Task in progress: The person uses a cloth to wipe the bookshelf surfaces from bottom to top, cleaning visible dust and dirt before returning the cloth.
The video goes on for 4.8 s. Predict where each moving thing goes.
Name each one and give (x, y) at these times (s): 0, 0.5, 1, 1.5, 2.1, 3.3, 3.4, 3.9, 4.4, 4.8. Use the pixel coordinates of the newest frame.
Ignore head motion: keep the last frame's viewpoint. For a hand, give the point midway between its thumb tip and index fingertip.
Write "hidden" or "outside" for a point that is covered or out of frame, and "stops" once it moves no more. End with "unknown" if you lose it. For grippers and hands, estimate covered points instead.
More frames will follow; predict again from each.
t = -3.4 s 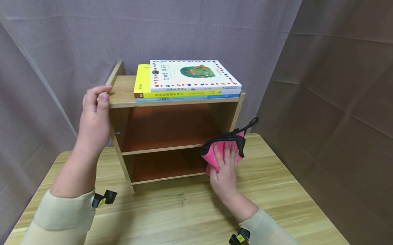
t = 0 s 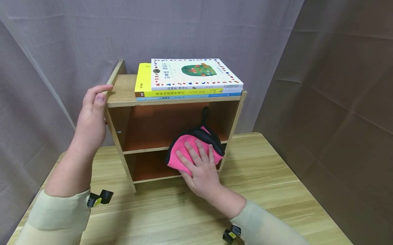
pink and black cleaning cloth: (195, 149) (183, 150) (170, 151) (160, 151) (147, 152) (139, 157) (140, 157) (142, 165) (143, 170) (147, 172)
right hand: (185, 161) (173, 163) (160, 164) (151, 166) (138, 168) (133, 174) (133, 174) (137, 180) (138, 184) (144, 185)

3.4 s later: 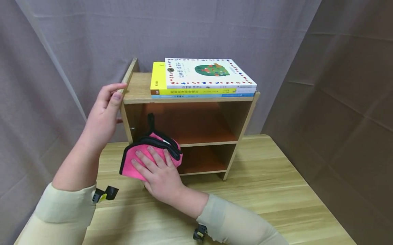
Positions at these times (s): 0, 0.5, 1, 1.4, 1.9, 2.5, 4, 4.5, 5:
pink and black cleaning cloth: (150, 154) (153, 162) (153, 167) (157, 169) (158, 170) (157, 169) (158, 169) (159, 171) (164, 175)
right hand: (144, 170) (147, 176) (148, 180) (153, 182) (156, 182) (158, 177) (163, 174) (167, 178) (173, 181)

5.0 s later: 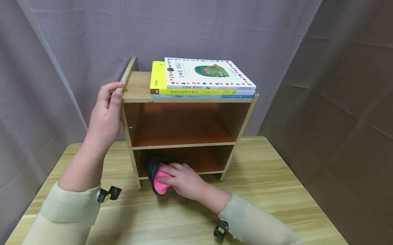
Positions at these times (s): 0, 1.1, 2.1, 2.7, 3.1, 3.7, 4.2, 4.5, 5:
pink and black cleaning cloth: (161, 175) (185, 175) (206, 178) (213, 173) (220, 167) (230, 155) (237, 147) stops
right hand: (170, 182) (194, 183) (213, 188) (221, 185) (227, 180) (235, 167) (242, 161) stops

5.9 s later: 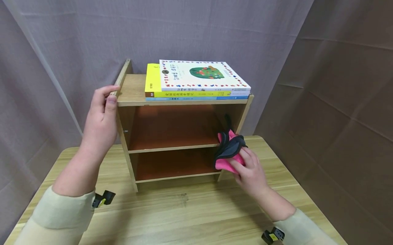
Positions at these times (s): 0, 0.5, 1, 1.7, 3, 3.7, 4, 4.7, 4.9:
pink and black cleaning cloth: (230, 151) (229, 151) (229, 145) (227, 133) (217, 117) (216, 116) (212, 116) (206, 122) (205, 124)
right hand: (237, 162) (236, 161) (235, 155) (229, 145) (223, 121) (221, 119) (217, 123) (211, 131) (208, 132)

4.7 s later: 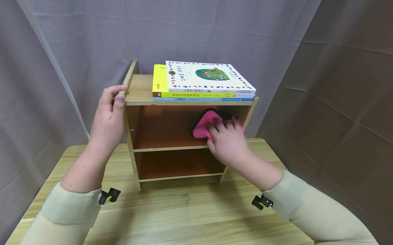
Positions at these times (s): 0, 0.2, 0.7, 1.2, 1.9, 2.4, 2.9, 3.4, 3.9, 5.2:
pink and black cleaning cloth: (211, 123) (210, 125) (209, 127) (203, 128) (195, 128) (185, 129) (173, 130) (164, 129) (162, 129) (157, 130)
right hand: (215, 131) (212, 133) (203, 135) (197, 135) (186, 136) (177, 137) (165, 137) (156, 139) (152, 141) (153, 142)

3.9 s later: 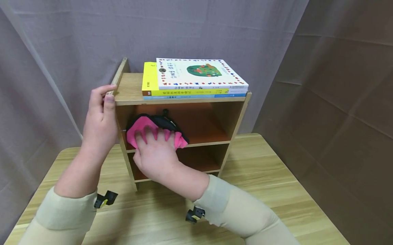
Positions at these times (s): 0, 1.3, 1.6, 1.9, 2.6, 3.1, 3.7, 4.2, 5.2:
pink and black cleaning cloth: (155, 129) (150, 129) (149, 128) (147, 125) (150, 122) (138, 124) (132, 127) (134, 127) (144, 128)
right hand: (145, 141) (146, 142) (149, 138) (151, 132) (155, 108) (145, 106) (134, 117) (138, 128) (142, 139)

